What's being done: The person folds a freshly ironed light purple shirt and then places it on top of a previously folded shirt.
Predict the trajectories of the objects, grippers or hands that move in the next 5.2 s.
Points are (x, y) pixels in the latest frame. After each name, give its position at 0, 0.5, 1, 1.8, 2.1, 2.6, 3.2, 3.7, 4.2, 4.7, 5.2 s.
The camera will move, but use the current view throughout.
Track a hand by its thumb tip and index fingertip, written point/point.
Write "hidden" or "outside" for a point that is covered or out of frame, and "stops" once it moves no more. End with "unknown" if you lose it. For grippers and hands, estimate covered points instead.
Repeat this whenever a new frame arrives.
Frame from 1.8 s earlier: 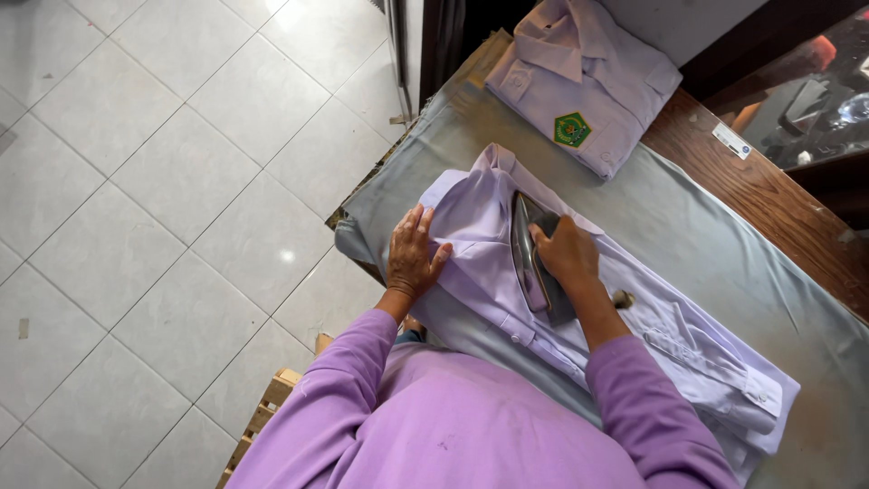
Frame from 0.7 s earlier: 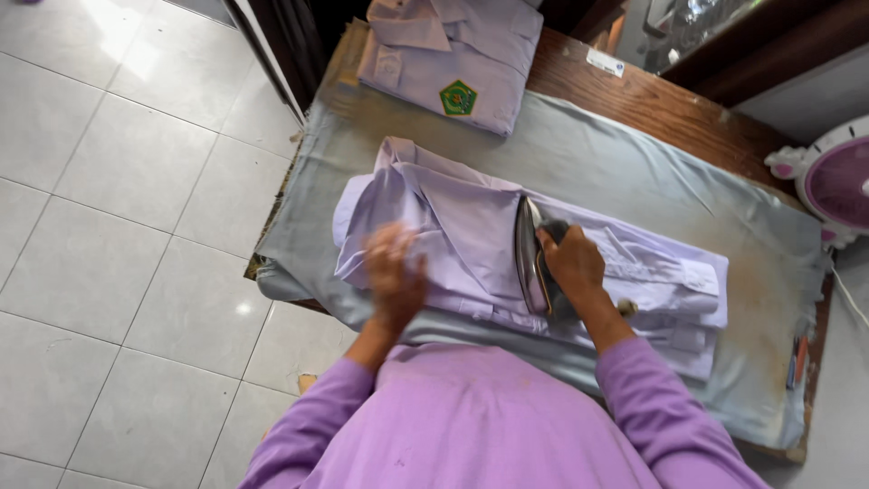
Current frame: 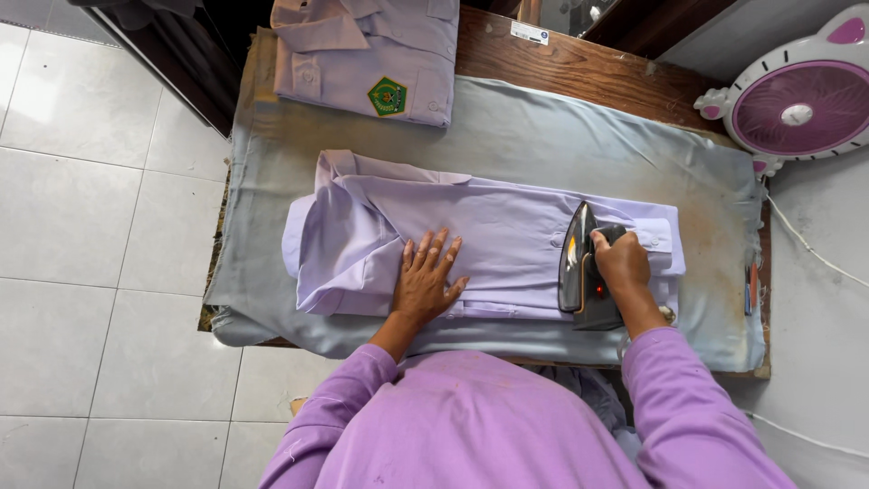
gray electric iron: (588, 268) (586, 264) (636, 301) (723, 239) stops
light purple shirt with green badge: (489, 244) (489, 244) (489, 244) (489, 244) (489, 244) (489, 253) (465, 249) (451, 248) stops
left hand: (468, 284)/(462, 245) (467, 285)/(462, 247) (482, 282)/(479, 242) (612, 293)/(625, 254) (642, 269)/(652, 233) (651, 259)/(635, 234) (580, 217)/(606, 236) (592, 246)/(593, 228) (563, 276)/(547, 265) (578, 273)/(558, 274) (568, 271)/(552, 273)
right hand: (599, 237)/(624, 248) (608, 233)/(622, 248) (662, 267)/(668, 279) (735, 214)/(773, 209) (686, 261)/(703, 260) (669, 279)/(667, 269) (633, 236)/(632, 210) (582, 241)/(601, 215) (584, 296)/(591, 261) (582, 202)/(579, 181) (583, 232)/(584, 208)

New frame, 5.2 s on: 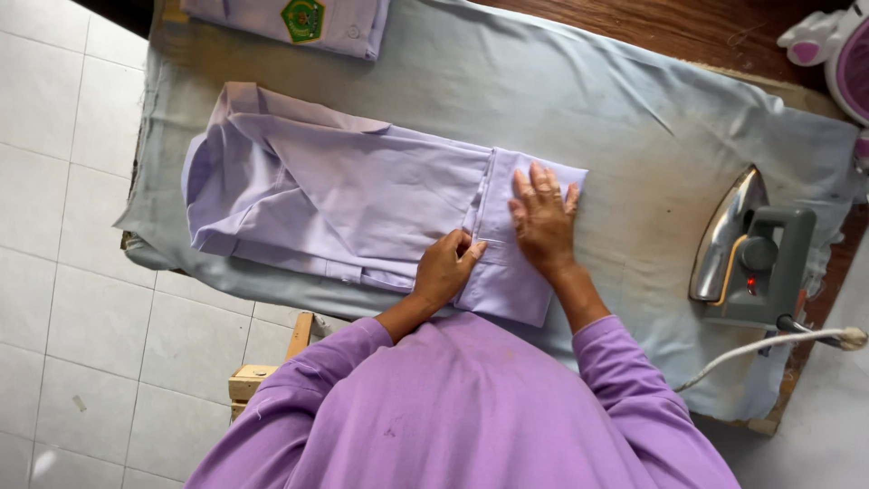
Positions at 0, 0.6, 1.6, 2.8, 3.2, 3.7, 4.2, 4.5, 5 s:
gray electric iron: (750, 253) (745, 251) (507, 270) (633, 249) (633, 249) (633, 249) (622, 284) (466, 297) (455, 296)
left hand: (484, 252)/(470, 250) (464, 255)/(459, 244) (366, 288)/(368, 281) (495, 241)/(476, 227) (481, 233)/(460, 211) (485, 236)/(495, 238) (416, 233)/(437, 227) (406, 209)/(417, 203) (364, 237)/(373, 234)
right hand: (518, 206)/(526, 175) (759, 239)/(784, 243) (500, 244)/(535, 249) (509, 237)/(527, 202) (502, 217)/(523, 183) (556, 283)/(572, 256) (628, 266)/(649, 274) (467, 300)/(504, 300) (461, 305)/(495, 303)

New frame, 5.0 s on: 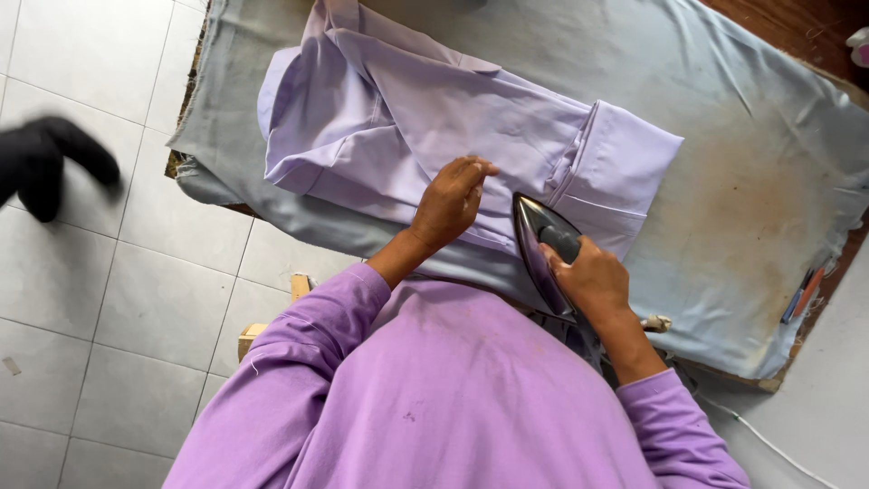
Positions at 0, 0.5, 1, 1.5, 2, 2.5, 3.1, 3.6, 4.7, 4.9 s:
gray electric iron: (554, 254) (545, 259) (597, 181) (587, 219) (587, 228) (638, 226) (718, 208) stops
light purple shirt with green badge: (462, 139) (462, 139) (462, 139) (462, 139) (462, 139) (462, 139) (462, 139) (479, 151) (368, 113) (350, 103)
left hand: (482, 185)/(496, 182) (451, 197)/(468, 191) (461, 236)/(477, 231) (441, 231)/(454, 227) (441, 224)/(457, 218) (531, 235)/(549, 230) (580, 226)/(588, 214) (632, 178)/(615, 172) (288, 84)/(297, 71) (272, 70)/(272, 65)
right hand: (550, 264)/(579, 265) (544, 255)/(570, 259) (609, 154)/(629, 168) (588, 188)/(620, 197) (581, 212)/(616, 216) (662, 201)/(675, 219) (723, 204)/(751, 196) (616, 222)/(649, 181) (368, 157)/(372, 101) (345, 143)/(346, 90)

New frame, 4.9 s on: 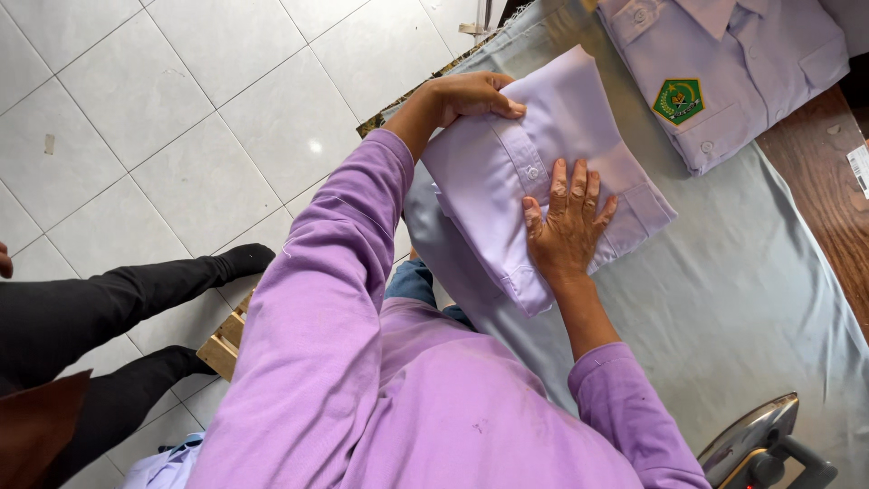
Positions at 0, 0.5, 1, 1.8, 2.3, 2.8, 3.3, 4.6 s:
gray electric iron: (760, 459) (760, 459) (760, 459) (760, 459) (760, 459) (765, 459) (743, 356) (542, 135)
light purple shirt with green badge: (547, 177) (546, 178) (558, 190) (558, 190) (558, 190) (554, 182) (541, 191) (518, 188)
left hand: (526, 122)/(525, 117) (557, 144)/(567, 111) (545, 150)/(560, 121) (547, 155)/(561, 124) (545, 153)/(560, 118) (444, 157)/(446, 150) (437, 155)/(435, 155) (433, 158)/(432, 160)
right hand: (529, 207)/(562, 171) (721, 206)/(669, 204) (662, 233)/(700, 229) (527, 272)/(590, 258) (590, 206)/(650, 206) (802, 448)/(844, 481) (752, 328)/(777, 367) (530, 121)/(562, 116)

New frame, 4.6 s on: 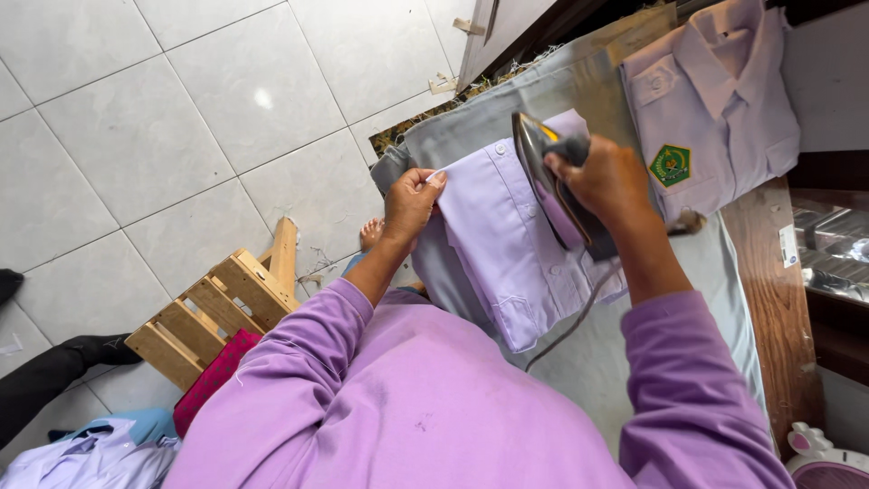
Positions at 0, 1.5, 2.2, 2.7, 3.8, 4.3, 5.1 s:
gray electric iron: (563, 186) (623, 274) (650, 283) (638, 309) (487, 252) (499, 256) (477, 228)
light purple shirt with green badge: (527, 228) (541, 232) (541, 232) (531, 233) (550, 231) stops
left hand: (445, 183)/(442, 182) (543, 191)/(547, 151) (524, 196)/(520, 151) (446, 188)/(439, 193) (435, 164)/(419, 150) (444, 152)/(432, 137) (366, 102)/(371, 93)
right hand: (555, 172)/(583, 172) (619, 257)/(647, 272) (658, 253)/(683, 274) (634, 280)/(667, 283) (485, 237)/(519, 245) (493, 243)/(523, 251) (468, 215)/(491, 216)

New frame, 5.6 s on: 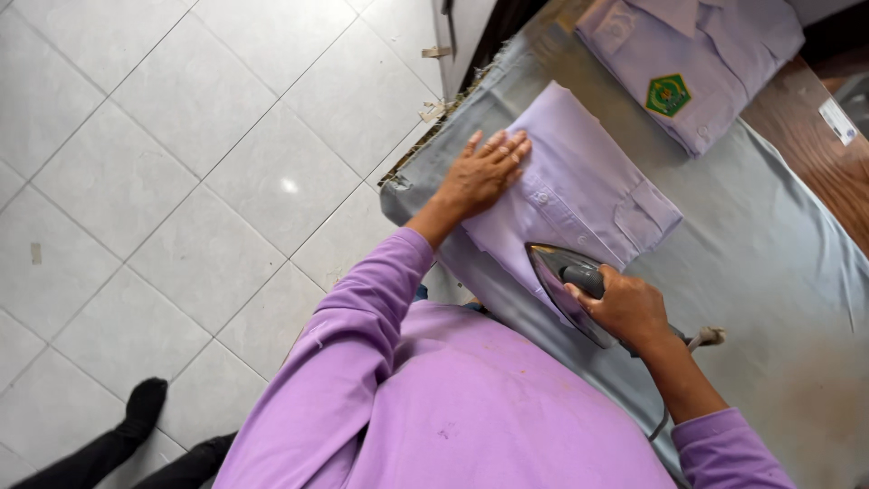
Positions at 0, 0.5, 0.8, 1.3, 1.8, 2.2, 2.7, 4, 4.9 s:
gray electric iron: (577, 291) (628, 324) (652, 241) (708, 296) (763, 320) stops
light purple shirt with green badge: (568, 201) (568, 201) (568, 201) (568, 201) (568, 201) (563, 215) (691, 215) (642, 258) (674, 298)
left hand: (526, 178)/(535, 147) (526, 178)/(531, 148) (530, 182)/(538, 152) (526, 183)/(533, 153) (522, 182)/(528, 150) (550, 206)/(515, 175) (640, 175)/(685, 169) (593, 210)/(582, 207) (616, 299)/(600, 290)
right hand: (573, 299)/(600, 282) (614, 301)/(640, 304) (661, 218)/(686, 234) (719, 270)/(734, 287) (676, 285)/(675, 283) (615, 249)/(607, 242) (702, 313)/(677, 284) (790, 373)/(791, 367) (742, 219)/(737, 217)

